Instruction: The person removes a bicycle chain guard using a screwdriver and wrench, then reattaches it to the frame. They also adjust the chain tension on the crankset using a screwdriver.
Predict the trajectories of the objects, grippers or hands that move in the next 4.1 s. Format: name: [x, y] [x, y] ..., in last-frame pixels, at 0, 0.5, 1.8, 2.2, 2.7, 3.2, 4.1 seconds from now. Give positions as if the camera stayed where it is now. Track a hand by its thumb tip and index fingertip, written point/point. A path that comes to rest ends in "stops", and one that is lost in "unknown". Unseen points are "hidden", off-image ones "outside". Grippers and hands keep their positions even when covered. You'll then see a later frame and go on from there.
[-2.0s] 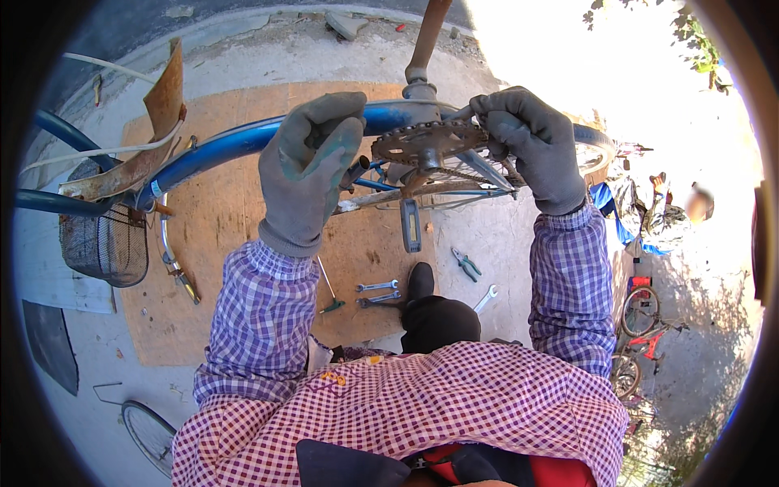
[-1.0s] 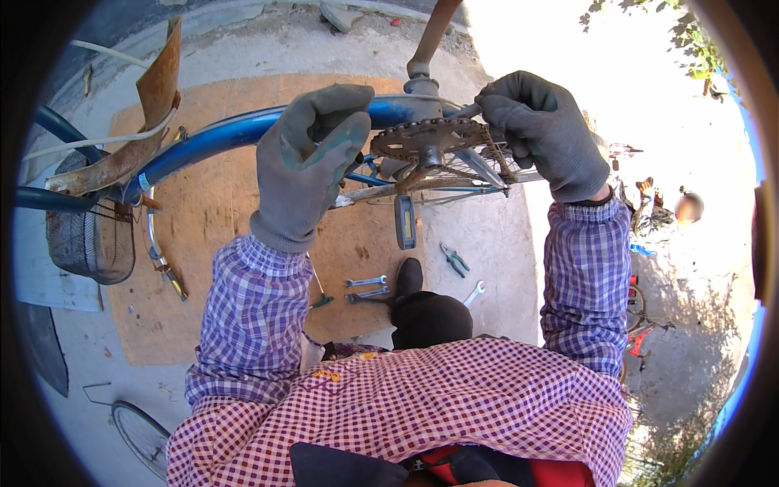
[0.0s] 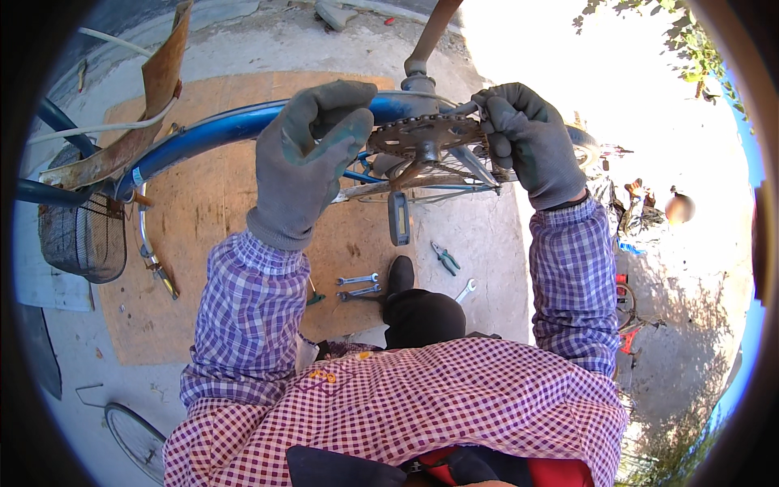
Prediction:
rusty bicycle chain: [484, 124] [483, 125] [477, 123] [477, 123] [470, 126] [467, 134] [461, 145]
left hand: [362, 123]/[358, 90] [365, 124]/[362, 93] [368, 131]/[368, 101] [412, 123]/[414, 100] [460, 114]/[462, 98] [458, 116]/[463, 100] [466, 120]/[464, 106]

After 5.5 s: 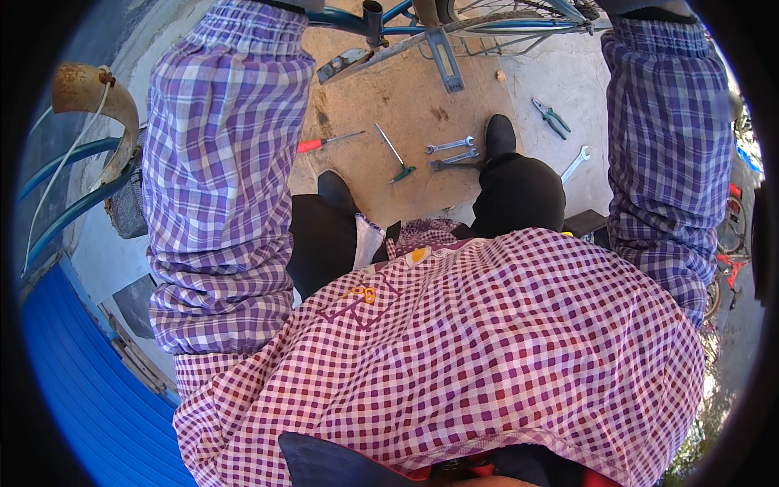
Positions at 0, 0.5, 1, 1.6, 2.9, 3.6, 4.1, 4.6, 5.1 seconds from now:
red-handled screwdriver: [326, 141] [326, 141] [326, 141] [343, 154] outside outside outside outside outside

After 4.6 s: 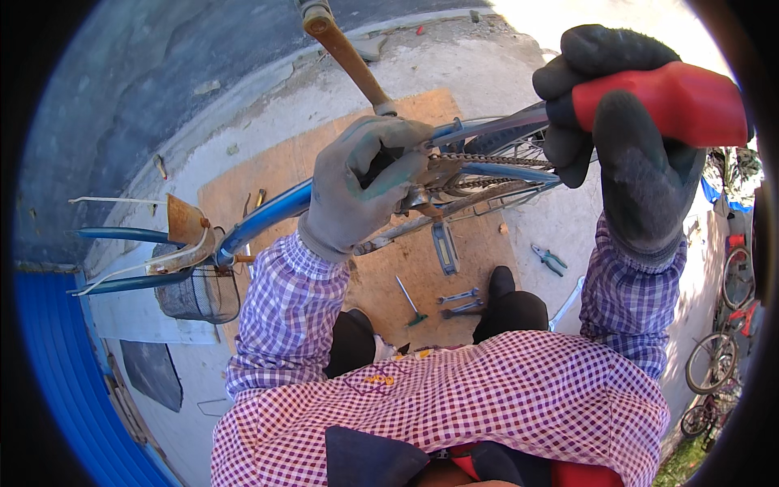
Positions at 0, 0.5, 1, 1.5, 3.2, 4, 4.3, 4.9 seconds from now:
red-handled screwdriver: [578, 107] [545, 88] [552, 86] [514, 87] [502, 123] [538, 114] [532, 128] [562, 146]
rusty bicycle chain: [463, 157] [457, 164] [454, 171] [452, 175] [437, 194] [448, 198] [448, 204] [453, 202]
left hand: [417, 160]/[423, 136] [405, 171]/[405, 130] [401, 177]/[401, 137] [405, 180]/[404, 142] [407, 197]/[406, 161] [411, 196]/[411, 163] [407, 196]/[405, 164] [405, 191]/[402, 157]
right hand: [611, 103]/[564, 25] [573, 30]/[548, 14] [557, 26]/[542, 57] outside/[498, 24] [533, 117]/[488, 70] [514, 83]/[514, 54] [558, 99]/[510, 58] [577, 128]/[555, 79]

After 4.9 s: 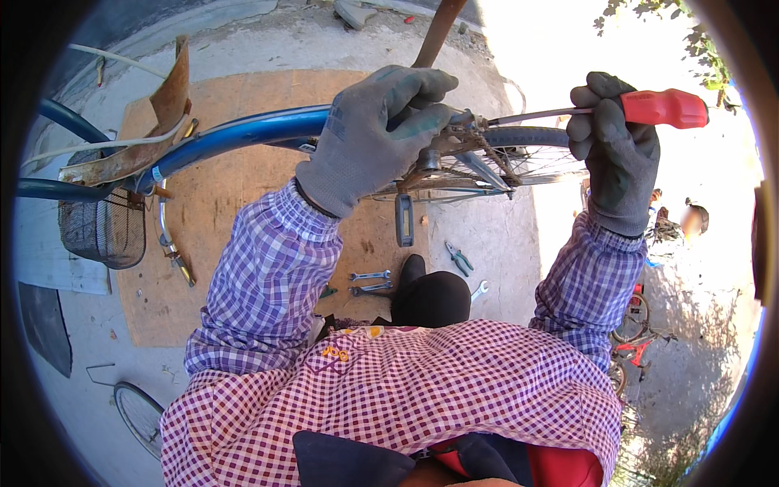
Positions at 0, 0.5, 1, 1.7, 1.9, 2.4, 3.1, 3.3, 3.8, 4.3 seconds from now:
red-handled screwdriver: [606, 110] [610, 102] [609, 107] [612, 104] [612, 106] [617, 105] [621, 104] [618, 111] stops
left hand: [440, 115]/[444, 87] [441, 115]/[447, 84] [448, 116]/[450, 88] [449, 115]/[453, 87] stops
right hand: [607, 107]/[592, 79] [604, 97]/[594, 75] [606, 94]/[595, 82] [605, 89]/[597, 74] [604, 89]/[597, 76] [602, 81]/[592, 79] [611, 82]/[582, 75] [603, 107]/[582, 81] [596, 100]/[583, 88] [588, 91]/[587, 89]

